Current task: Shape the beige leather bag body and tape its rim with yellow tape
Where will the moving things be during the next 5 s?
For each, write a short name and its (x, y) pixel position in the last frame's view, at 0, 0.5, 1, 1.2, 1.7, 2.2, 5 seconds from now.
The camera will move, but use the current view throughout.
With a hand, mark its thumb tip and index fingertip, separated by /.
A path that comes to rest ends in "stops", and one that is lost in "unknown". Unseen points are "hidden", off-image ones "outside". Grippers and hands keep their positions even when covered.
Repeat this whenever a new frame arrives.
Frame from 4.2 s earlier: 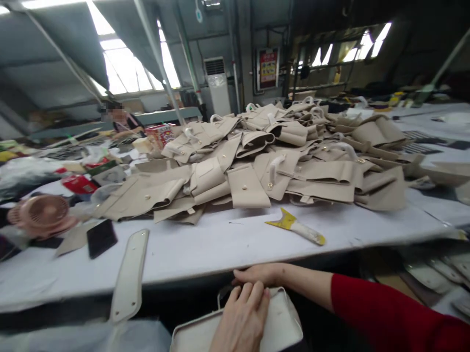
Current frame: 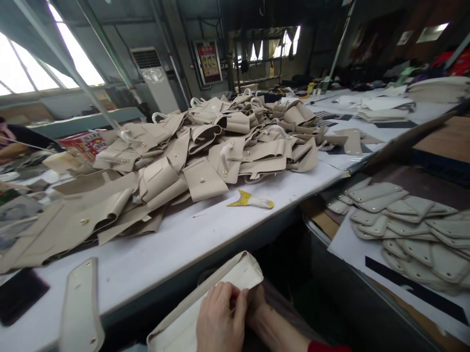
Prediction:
left hand: (242, 290)/(240, 307) (243, 289)/(239, 306) (241, 288)/(239, 303) (241, 288)/(240, 302) (237, 303)/(241, 308) (217, 315)/(219, 325) (198, 240)/(216, 242)

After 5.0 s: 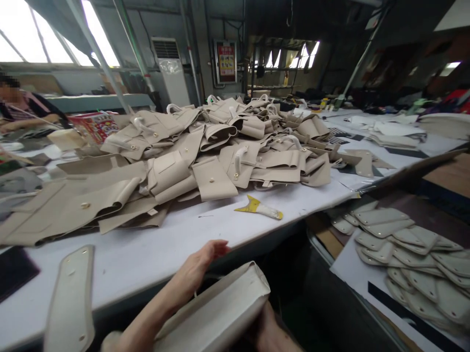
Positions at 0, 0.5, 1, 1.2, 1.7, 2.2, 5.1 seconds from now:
beige leather bag body: hidden (227, 295) (242, 274) (241, 279) (231, 293) (235, 291) (248, 290)
yellow notched scraper tool: (258, 208) (258, 208) (258, 208) (259, 209) (292, 234) (279, 313) hidden
left hand: (211, 245)/(225, 248) (277, 246)/(278, 295) (271, 245)/(270, 298) (274, 249)/(270, 293) (255, 297)/(279, 290) (260, 294)/(279, 281) (253, 263)/(255, 285)

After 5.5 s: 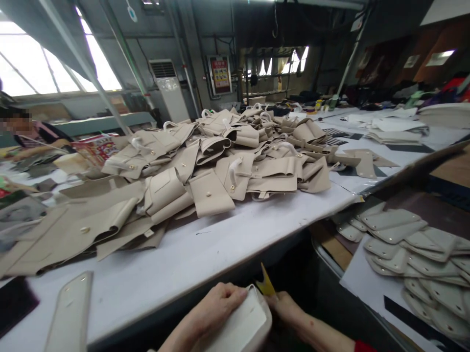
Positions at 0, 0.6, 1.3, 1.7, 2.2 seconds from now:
beige leather bag body: (239, 326) (241, 320) (245, 313) stops
left hand: (249, 291)/(241, 319) (248, 293)/(235, 269) (249, 291)/(255, 282) (249, 290)/(254, 284) (247, 287)/(253, 286)

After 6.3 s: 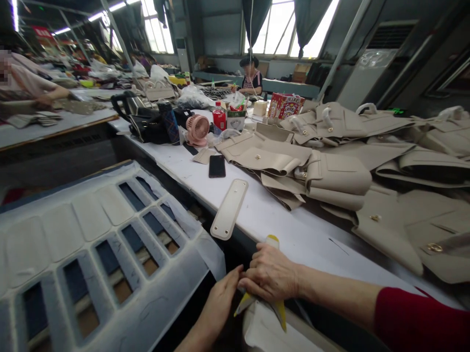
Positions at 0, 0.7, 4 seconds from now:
beige leather bag body: (275, 332) (288, 351) outside
yellow notched scraper tool: (267, 284) (286, 305) outside
left hand: (242, 272)/(248, 270) (265, 304)/(267, 320) (279, 287)/(287, 306)
right hand: (242, 285)/(257, 285) (255, 290)/(270, 299) outside

